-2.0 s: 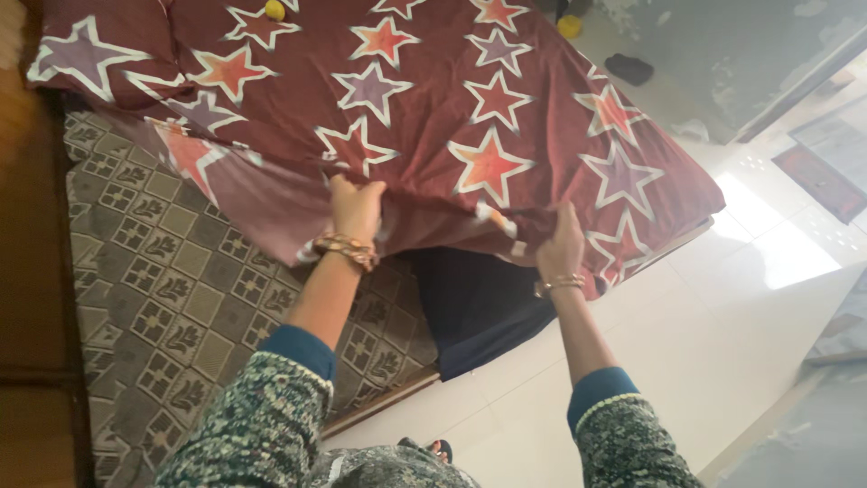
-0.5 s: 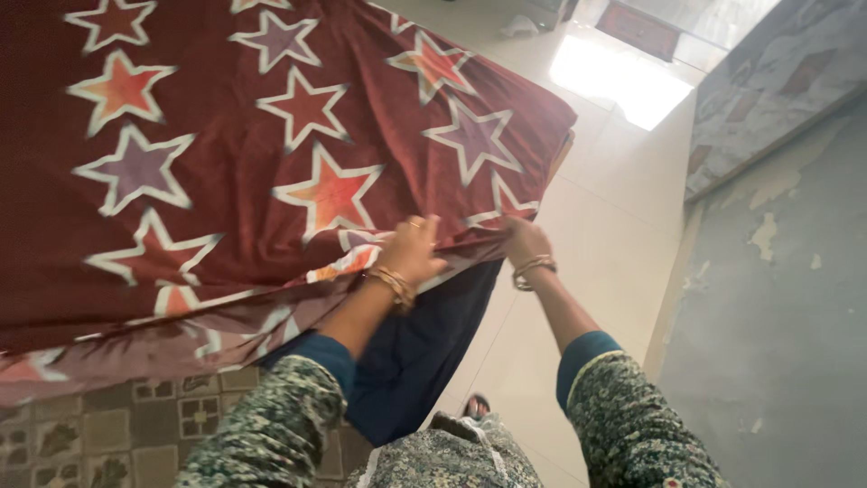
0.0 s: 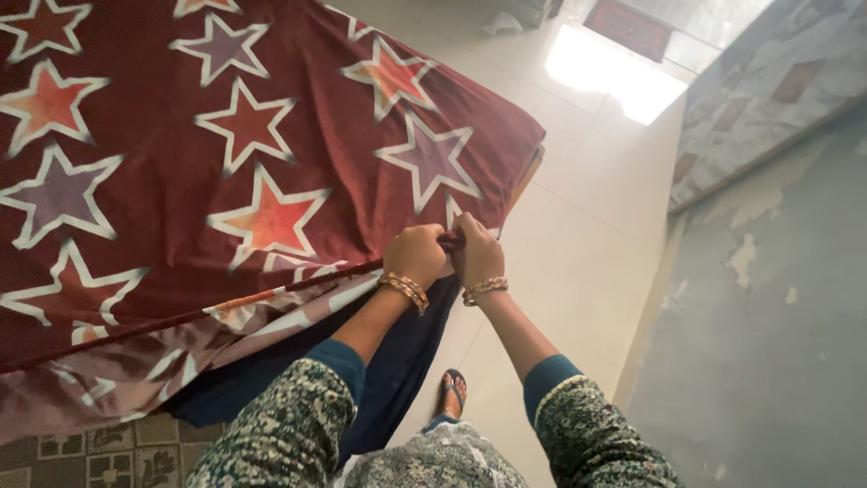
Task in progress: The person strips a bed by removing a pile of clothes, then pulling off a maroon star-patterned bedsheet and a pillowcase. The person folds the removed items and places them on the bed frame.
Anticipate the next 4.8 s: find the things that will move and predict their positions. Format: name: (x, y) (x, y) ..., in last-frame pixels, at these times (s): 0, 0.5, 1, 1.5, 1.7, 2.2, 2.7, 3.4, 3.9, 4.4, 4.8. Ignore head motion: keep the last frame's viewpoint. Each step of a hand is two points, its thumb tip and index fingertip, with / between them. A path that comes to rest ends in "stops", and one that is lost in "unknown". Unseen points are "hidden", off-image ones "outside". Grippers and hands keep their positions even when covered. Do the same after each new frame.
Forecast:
maroon star-patterned bedsheet: (244, 183) (321, 114) (318, 123) (317, 119) (318, 108) (367, 98) (385, 78) (423, 33) outside outside outside
left hand: (434, 239)/(444, 237) (440, 157)/(457, 148) (454, 143)/(470, 135) (466, 163)/(460, 141) (516, 145)/(503, 108) (534, 115)/(537, 119) (590, 69)/(590, 73) (575, 25)/(571, 24) (540, 13)/outside outside outside
right hand: (450, 236)/(459, 231) (544, 275)/(543, 266) (479, 208)/(480, 205) (570, 130)/(559, 131) (547, 133)/(537, 124) (530, 139)/(537, 125) (546, 144)/(545, 146) (589, 29)/(585, 25) outside outside outside

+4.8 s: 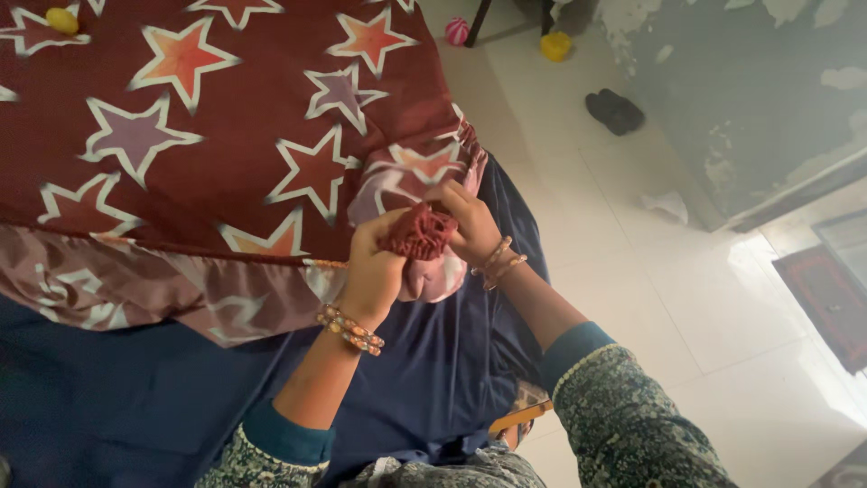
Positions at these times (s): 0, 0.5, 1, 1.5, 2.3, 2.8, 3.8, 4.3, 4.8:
maroon star-patterned bedsheet: (237, 149) (414, 149) (424, 139) (473, 73) (556, 7) outside outside outside outside
left hand: (411, 245)/(428, 222) (569, 232)/(576, 211) (616, 219)/(626, 201) (640, 124)/(634, 122) (615, 67)/(603, 69) outside outside outside outside
right hand: (434, 224)/(429, 202) (569, 221)/(557, 207) (570, 215)/(561, 200) (560, 163)/(552, 159) (658, 34)/(646, 28) (556, 67)/(548, 63) outside outside outside

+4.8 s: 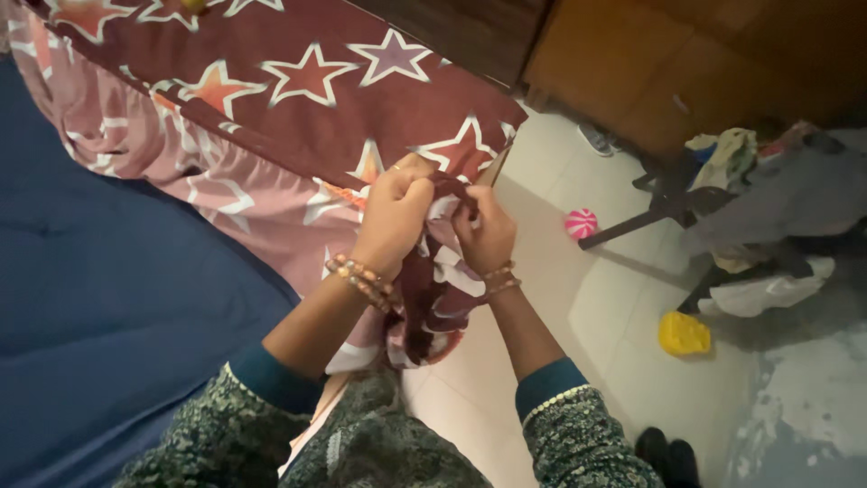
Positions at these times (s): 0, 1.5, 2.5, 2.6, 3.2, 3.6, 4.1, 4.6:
maroon star-patterned bedsheet: (305, 149) (295, 1) (384, 23) (390, 19) (387, 7) outside outside (405, 21)
left hand: (425, 185)/(433, 195) (412, 36)/(396, 30) (537, 30)/(528, 37) (537, 31)/(529, 39) outside/(562, 5) outside (502, 8)/(506, 3) (539, 57)/(536, 59)
right hand: (460, 204)/(464, 195) (532, 32)/(524, 30) (504, 111)/(501, 119) (500, 111)/(497, 109) (519, 111)/(517, 105) (531, 109)/(530, 96) (561, 53)/(557, 55) (543, 64)/(542, 74)

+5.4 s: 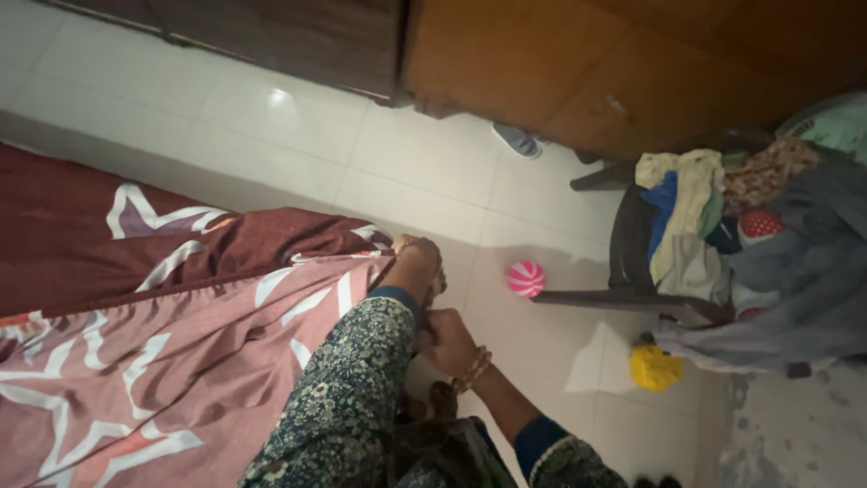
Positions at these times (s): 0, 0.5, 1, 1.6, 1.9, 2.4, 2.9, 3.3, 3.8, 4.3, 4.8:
maroon star-patterned bedsheet: (169, 312) (185, 301) (122, 324) outside outside (54, 250) (68, 228) outside outside outside outside
left hand: (442, 272)/(426, 261) (441, 290)/(418, 279) (259, 244)/(270, 256) (132, 304)/(137, 296) (144, 224)/(160, 219) (201, 155)/(219, 149) (144, 163)/(172, 197) (107, 220)/(144, 262) outside outside outside
right hand: (423, 334)/(419, 332) (447, 277)/(445, 273) (317, 224)/(318, 208) (233, 337)/(179, 353) (307, 233)/(225, 213) (329, 184)/(231, 118) (301, 133)/(251, 129) (103, 2)/outside outside outside outside

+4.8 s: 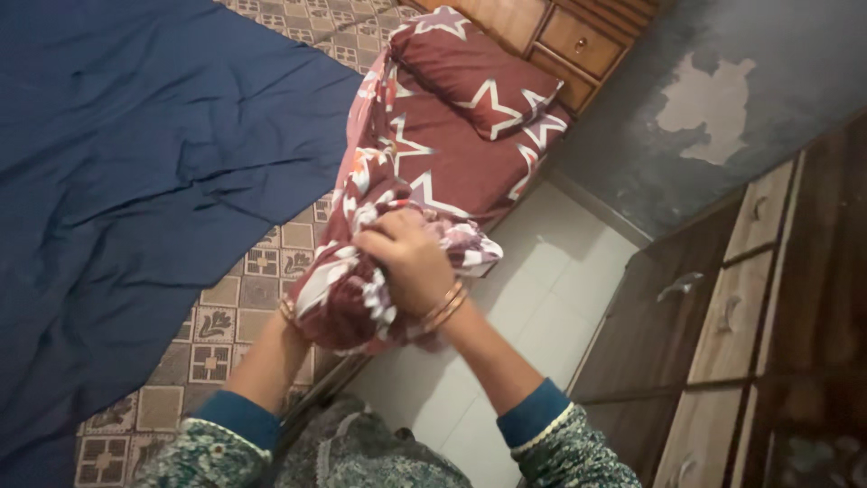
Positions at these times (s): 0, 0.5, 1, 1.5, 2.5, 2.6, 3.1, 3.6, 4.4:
maroon star-patterned bedsheet: (393, 237) (388, 164) (395, 173) (391, 173) (399, 177) (400, 168) (390, 129) (442, 93) (514, 75)
small yellow ball: (380, 150) (380, 150) (380, 150) (380, 133) (490, 101) (569, 93) stops
left hand: (346, 249)/(369, 263) (327, 187)/(319, 178) (342, 199)/(322, 186) (342, 209)/(322, 194) (344, 212)/(324, 198) (343, 201)/(324, 186) (367, 129)/(359, 92) (428, 113)/(439, 94) (511, 101)/(481, 57)
right hand: (377, 254)/(361, 239) (397, 214)/(375, 172) (408, 176)/(409, 156) (385, 169)/(388, 150) (479, 191)/(495, 166) (451, 201)/(460, 168) (397, 149)/(393, 114) (477, 71)/(482, 41) (522, 71)/(524, 48)

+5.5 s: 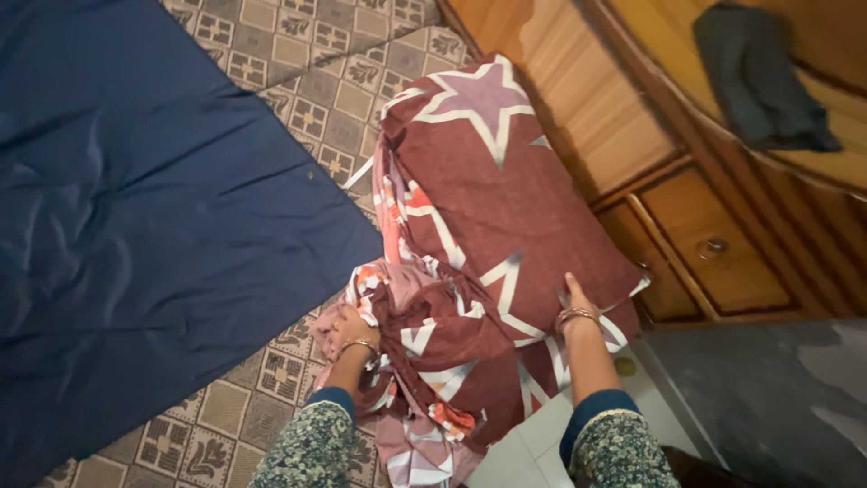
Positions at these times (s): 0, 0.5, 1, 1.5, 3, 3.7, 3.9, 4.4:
maroon star-patterned bedsheet: (433, 346) (438, 345) (446, 324) (454, 324) outside outside outside outside
maroon star-patterned pillow: (512, 203) (537, 151) (343, 71) (351, 128) stops
left hand: (372, 323)/(339, 300) (365, 317)/(341, 306) (364, 330)/(338, 306) (364, 327)/(338, 304) outside outside outside outside
right hand: (570, 273)/(578, 304) (557, 186)/(568, 174) (389, 123)/(413, 101) (494, 285)/(492, 288) outside (582, 437)/(578, 423) outside/(622, 482) outside

